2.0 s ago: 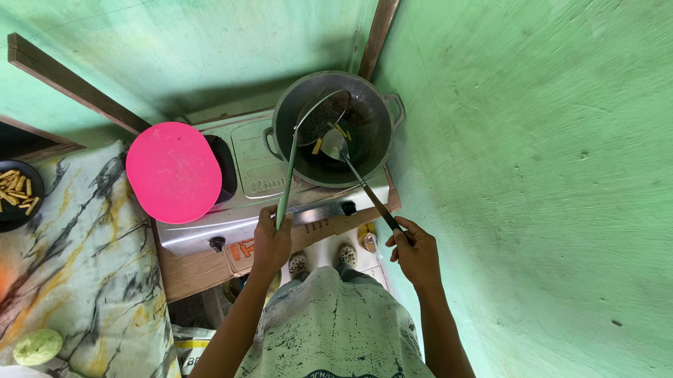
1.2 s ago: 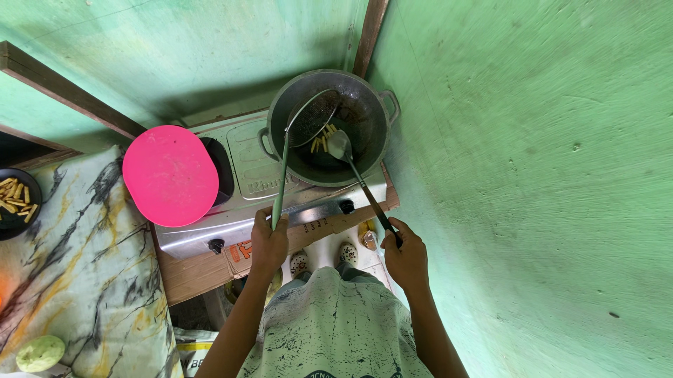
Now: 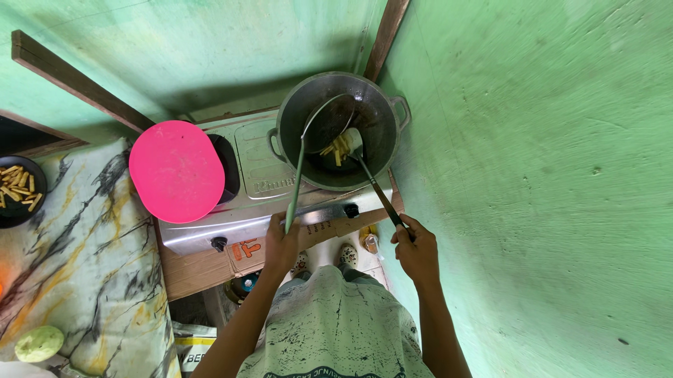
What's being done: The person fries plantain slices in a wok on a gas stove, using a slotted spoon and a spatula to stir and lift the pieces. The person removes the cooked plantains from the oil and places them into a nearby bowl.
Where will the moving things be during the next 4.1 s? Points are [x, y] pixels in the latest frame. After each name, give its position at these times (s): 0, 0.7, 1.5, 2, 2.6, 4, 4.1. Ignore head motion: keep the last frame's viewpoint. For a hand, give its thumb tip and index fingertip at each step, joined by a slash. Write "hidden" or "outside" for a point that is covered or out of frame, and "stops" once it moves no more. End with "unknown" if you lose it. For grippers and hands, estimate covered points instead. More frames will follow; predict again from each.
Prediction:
wire mesh skimmer with green handle: [306, 136] [289, 130] [296, 139] [293, 134] [295, 136] stops
metal spatula with dark handle: [374, 183] [387, 173] [359, 190] [385, 176] [369, 184] [362, 192] [363, 193]
batch of yellow plantain strips: [336, 148] [342, 145] [319, 150] [329, 147] [328, 149] [322, 158] [321, 158]
right hand: [399, 227]/[399, 215] [404, 229]/[408, 216] [388, 241]/[389, 225] [403, 232]/[407, 217] [394, 232]/[395, 219] [392, 244]/[393, 228] [394, 247]/[396, 230]

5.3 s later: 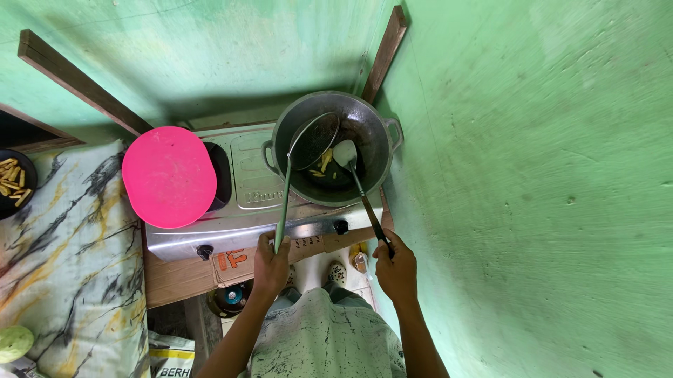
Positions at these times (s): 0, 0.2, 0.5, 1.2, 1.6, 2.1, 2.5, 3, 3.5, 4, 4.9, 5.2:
metal spatula with dark handle: [364, 196] [365, 194] [368, 197] [352, 204] [368, 200] [365, 196] [351, 201] [375, 193] [349, 196] [347, 204] [352, 211] [364, 206]
right hand: [379, 242]/[380, 230] [390, 247]/[390, 232] [392, 248]/[394, 233] [385, 252]/[382, 240] [386, 251]/[389, 236] [378, 246]/[383, 232] [379, 250]/[377, 235] [393, 250]/[396, 235] [379, 242]/[374, 228] [377, 259]/[378, 242] [382, 274]/[382, 258] [383, 263]/[388, 248]

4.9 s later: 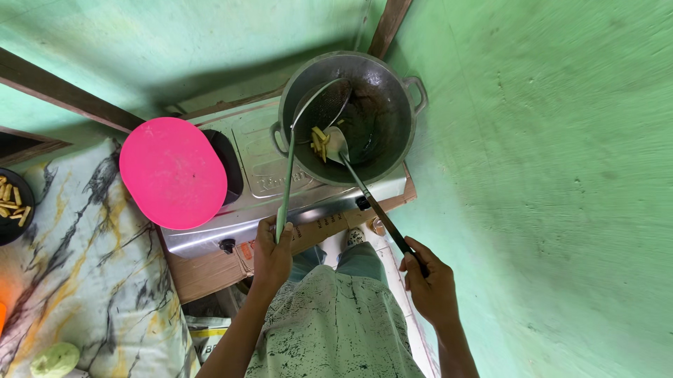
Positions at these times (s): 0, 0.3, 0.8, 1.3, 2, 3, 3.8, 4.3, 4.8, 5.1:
wire mesh skimmer with green handle: [296, 129] [296, 132] [299, 137] [296, 138] [293, 132] [301, 137] [290, 131] [295, 131] [270, 135] [283, 135]
metal spatula with dark handle: [367, 194] [380, 187] [373, 189] [372, 201] [398, 190] [372, 194] [403, 187] [369, 184] [385, 182] [377, 181]
batch of yellow plantain strips: [320, 142] [330, 143] [336, 144] [326, 153] [335, 152] [331, 146] [340, 142] [330, 141] [328, 146] [326, 146]
left hand: [288, 226]/[284, 221] [288, 227]/[284, 222] [291, 229]/[289, 226] [285, 234]/[281, 230] [284, 227]/[280, 224] [291, 228]/[288, 223] [284, 224]/[280, 221] [292, 220]/[287, 216] [274, 228]/[269, 225] [286, 225]/[280, 222]
right hand: [408, 261]/[406, 242] [409, 249]/[412, 231] [407, 248]/[404, 235] [410, 266]/[409, 249] [416, 255]/[420, 238] [413, 253]/[409, 239] [420, 249]/[424, 235] [399, 231]/[396, 220] [415, 244]/[417, 227] [406, 233]/[405, 218]

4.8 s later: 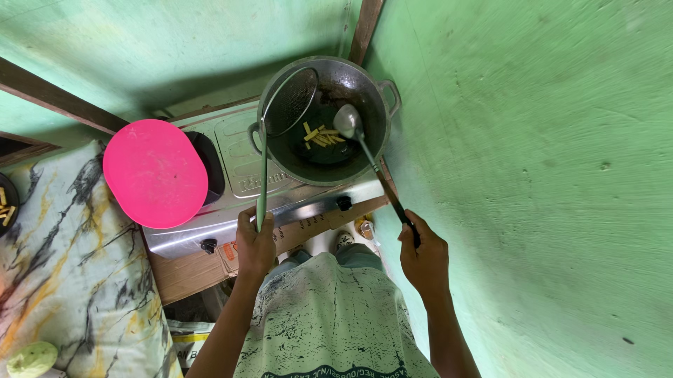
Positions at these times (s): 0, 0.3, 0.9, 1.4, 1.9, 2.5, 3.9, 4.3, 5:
wire mesh skimmer with green handle: [266, 123] [278, 124] [286, 125] [279, 122] [282, 130] [281, 125] [286, 133] [291, 128] [285, 133]
metal spatula with dark handle: [376, 169] [369, 169] [347, 182] [385, 163] [359, 177] [378, 168] [359, 175] [372, 179] [363, 177]
batch of yellow plantain strips: [322, 135] [320, 136] [305, 143] [324, 133] [319, 135] [325, 133] [326, 135] [331, 138] [323, 141]
left hand: [269, 214]/[264, 212] [281, 211]/[274, 210] [284, 212]/[279, 211] [279, 208]/[273, 207] [280, 218]/[274, 217] [282, 214]/[274, 210] [290, 219]/[285, 218] [273, 225]/[269, 220] [281, 221]/[276, 220]
right hand: [405, 228]/[407, 212] [397, 219]/[395, 205] [384, 236]/[380, 218] [407, 217]/[409, 203] [401, 225]/[396, 212] [406, 215]/[405, 202] [397, 219]/[393, 208] [408, 233]/[406, 218] [394, 223]/[392, 211]

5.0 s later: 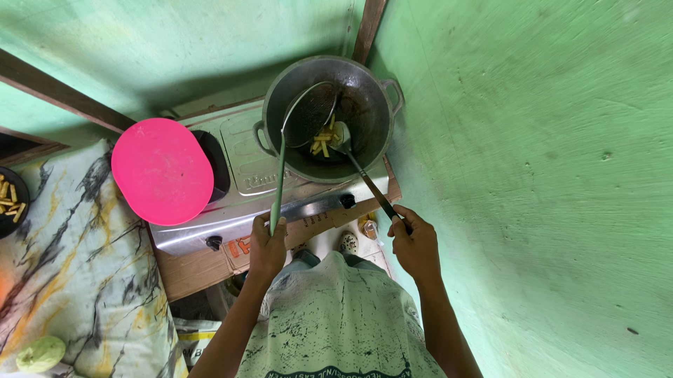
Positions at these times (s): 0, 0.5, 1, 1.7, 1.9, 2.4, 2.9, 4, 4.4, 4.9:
wire mesh skimmer with green handle: [286, 132] [285, 128] [286, 116] [275, 130] [277, 123] [288, 131] [292, 136] [287, 129] [277, 121] [276, 121]
metal spatula with dark handle: [364, 175] [354, 182] [386, 157] [352, 182] [369, 171] [358, 179] [357, 179] [354, 173] [348, 182] [388, 153]
batch of yellow plantain strips: [324, 140] [312, 143] [326, 132] [335, 131] [318, 122] [319, 138] [310, 144] [304, 141] [319, 139] [335, 131]
left hand: [282, 219]/[278, 219] [278, 217]/[274, 214] [282, 204]/[276, 202] [272, 221]/[266, 218] [275, 214]/[270, 211] [288, 219]/[279, 216] [287, 227]/[280, 224] [279, 220]/[273, 218] [273, 216]/[264, 212] [272, 214]/[262, 210]
right hand: [395, 221]/[393, 209] [393, 236]/[391, 219] [406, 210]/[407, 196] [389, 235]/[387, 218] [398, 224]/[397, 206] [395, 222]/[390, 212] [394, 235]/[394, 219] [385, 226]/[384, 211] [389, 239]/[387, 223] [413, 211]/[414, 198]

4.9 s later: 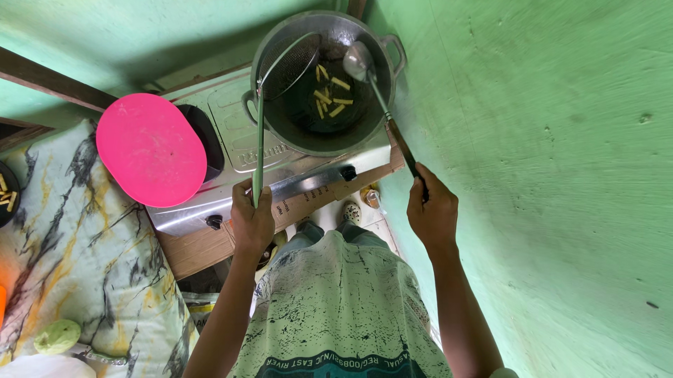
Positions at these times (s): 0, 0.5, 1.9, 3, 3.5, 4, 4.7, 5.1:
wire mesh skimmer with green handle: [264, 86] [273, 86] [272, 87] [283, 85] [278, 83] [266, 105] [269, 86] [263, 96]
metal spatula with dark handle: [389, 118] [355, 139] [363, 139] [377, 132] [365, 132] [369, 150] [376, 132] [360, 140]
batch of yellow plantain strips: [330, 94] [314, 103] [302, 103] [320, 107] [317, 100] [319, 108] [318, 100] [306, 108]
left hand: [266, 189]/[256, 185] [273, 186]/[264, 182] [272, 190]/[263, 184] [273, 188]/[262, 178] [279, 178]/[270, 174] [257, 202]/[253, 197] [271, 184]/[263, 180] [268, 196]/[264, 193]
right hand: [417, 180]/[418, 166] [393, 187]/[388, 178] [404, 199]/[402, 184] [415, 190]/[415, 175] [402, 179]/[398, 168] [419, 205]/[414, 190] [405, 190]/[406, 174] [402, 194]/[400, 180]

